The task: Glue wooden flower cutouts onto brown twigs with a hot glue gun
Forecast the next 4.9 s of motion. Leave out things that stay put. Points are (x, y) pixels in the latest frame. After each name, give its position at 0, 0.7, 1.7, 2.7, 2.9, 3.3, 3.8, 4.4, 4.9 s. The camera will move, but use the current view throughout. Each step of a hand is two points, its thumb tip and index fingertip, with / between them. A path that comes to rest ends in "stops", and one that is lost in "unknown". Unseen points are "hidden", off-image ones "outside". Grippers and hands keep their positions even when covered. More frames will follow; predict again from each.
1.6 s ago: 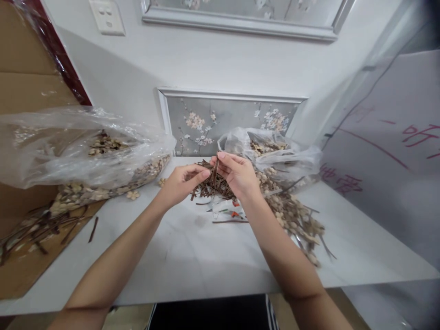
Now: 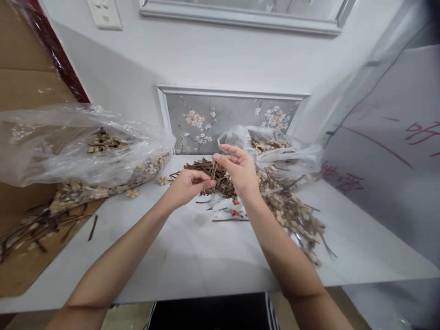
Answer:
wooden flower cutout: (162, 181) (162, 181) (162, 181) (178, 170) (181, 169) (186, 169) (198, 170) (199, 177) (196, 175)
small bunch of brown twigs: (213, 171) (214, 172) (204, 191) hidden hidden hidden (186, 182) (186, 190) (184, 187)
right hand: (216, 155)/(219, 147) (220, 157)/(222, 156) (202, 170)/(203, 165) (203, 169)/(201, 164) (204, 167)/(203, 164) (200, 166)/(192, 165) (203, 172)/(196, 172) (203, 178)/(194, 171) (239, 217)/(245, 207)

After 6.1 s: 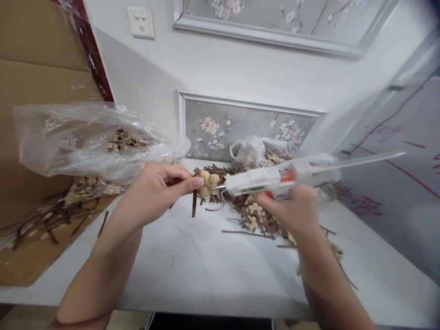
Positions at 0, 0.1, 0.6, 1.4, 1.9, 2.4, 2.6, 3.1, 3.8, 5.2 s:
white hot glue gun: (274, 180) (273, 180) (272, 179) (272, 180) (272, 182) (270, 178) (270, 178) (270, 178) (270, 179) (246, 214)
left hand: (205, 180)/(202, 192) (205, 180)/(203, 191) (204, 180)/(202, 194) (204, 179)/(199, 195) (202, 174)/(196, 184) (207, 179)/(202, 191) (207, 179)/(201, 193) (207, 179)/(203, 192) (203, 178)/(200, 191) (202, 179)/(192, 193)
right hand: (262, 191)/(281, 205) (262, 191)/(280, 205) (260, 191)/(278, 207) (260, 192)/(277, 207) (260, 194)/(279, 209) (259, 191)/(277, 205) (259, 190)/(276, 205) (260, 190)/(277, 205) (259, 191)/(281, 206) (259, 208)/(267, 204)

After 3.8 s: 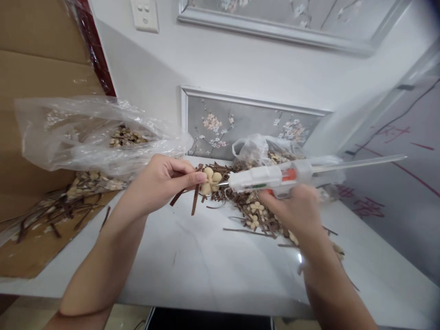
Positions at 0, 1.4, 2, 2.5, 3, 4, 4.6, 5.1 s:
white hot glue gun: (275, 178) (248, 213) (245, 213) (240, 214) stops
left hand: (208, 175)/(204, 189) (207, 176)/(196, 190) (212, 176)/(203, 189) (214, 178)/(201, 191) (212, 179)/(201, 192) (208, 183)/(201, 194) (213, 187)/(206, 196) (211, 186)/(203, 196)
right hand: (264, 190)/(286, 206) (261, 207)/(269, 203) (212, 210)/(215, 194) (210, 196)/(213, 206) (292, 138)/(286, 157) (223, 163)/(210, 164) (216, 167)/(202, 166) (213, 171)/(201, 167)

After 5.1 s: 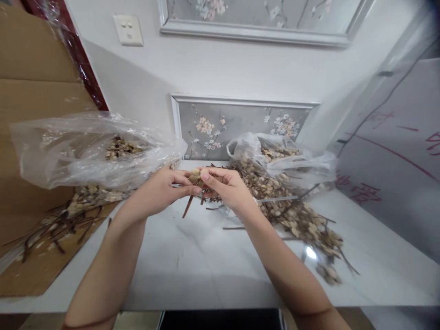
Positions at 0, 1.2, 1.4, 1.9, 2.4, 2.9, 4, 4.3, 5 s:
wooden flower cutout: (197, 177) (200, 177) (200, 177) (204, 175) (204, 173) (205, 173) (212, 174) (209, 177) (207, 182)
small bunch of brown twigs: (188, 204) (190, 205) (190, 204) (197, 199) (197, 199) (197, 199) (205, 199) (203, 203) (207, 209)
left hand: (202, 188)/(197, 199) (203, 188)/(195, 200) (203, 188)/(194, 200) (201, 183)/(196, 196) (201, 179)/(197, 184) (201, 176)/(198, 183) (205, 178)/(202, 177) (205, 181)/(201, 188) (204, 184)/(198, 196)
right hand: (201, 174)/(191, 171) (200, 179)/(192, 174) (200, 178)/(193, 178) (203, 176)/(196, 173) (202, 176)/(198, 182) (203, 176)/(200, 183) (210, 185)/(201, 174) (206, 191)/(197, 176) (206, 187)/(200, 194)

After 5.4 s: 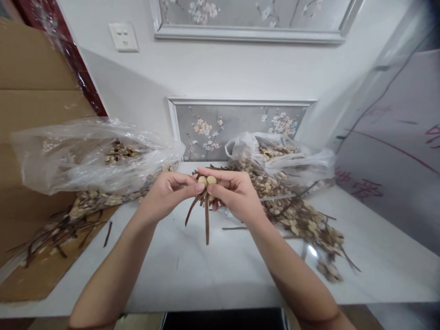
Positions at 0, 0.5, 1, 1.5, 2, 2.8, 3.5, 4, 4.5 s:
wooden flower cutout: (207, 182) (202, 177) (208, 169) (210, 172) (207, 175) (206, 169) (206, 172) stops
small bunch of brown twigs: (205, 212) (205, 203) (206, 199) (208, 199) (211, 203) (206, 192) (200, 194) (205, 193) (204, 195)
left hand: (204, 187)/(202, 197) (197, 183)/(192, 192) (209, 187)/(208, 186) (179, 165)/(182, 179) (199, 175)/(203, 182) (188, 169)/(194, 165) (192, 164)/(203, 168) (203, 178)/(200, 170) (202, 178)/(197, 167)
right hand: (206, 187)/(196, 169) (207, 184)/(207, 153) (209, 172)/(202, 173) (213, 172)/(206, 168) (213, 183)/(207, 161) (213, 179)/(218, 153) (206, 182)/(205, 164) (212, 178)/(208, 185) (323, 137)/(312, 141)

